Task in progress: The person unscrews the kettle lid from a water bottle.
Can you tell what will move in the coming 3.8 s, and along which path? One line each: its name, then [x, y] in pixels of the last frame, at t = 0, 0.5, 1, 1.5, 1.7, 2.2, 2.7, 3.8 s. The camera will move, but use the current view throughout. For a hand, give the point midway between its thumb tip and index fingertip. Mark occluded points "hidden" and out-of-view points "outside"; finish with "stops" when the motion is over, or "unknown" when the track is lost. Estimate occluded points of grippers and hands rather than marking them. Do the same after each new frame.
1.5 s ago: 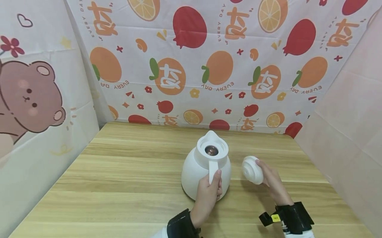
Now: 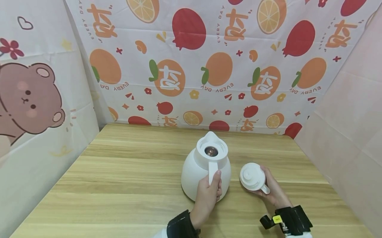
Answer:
right hand: [248, 166] [248, 168] [248, 172] [250, 176] [251, 177] [253, 176] [253, 174] [254, 171]

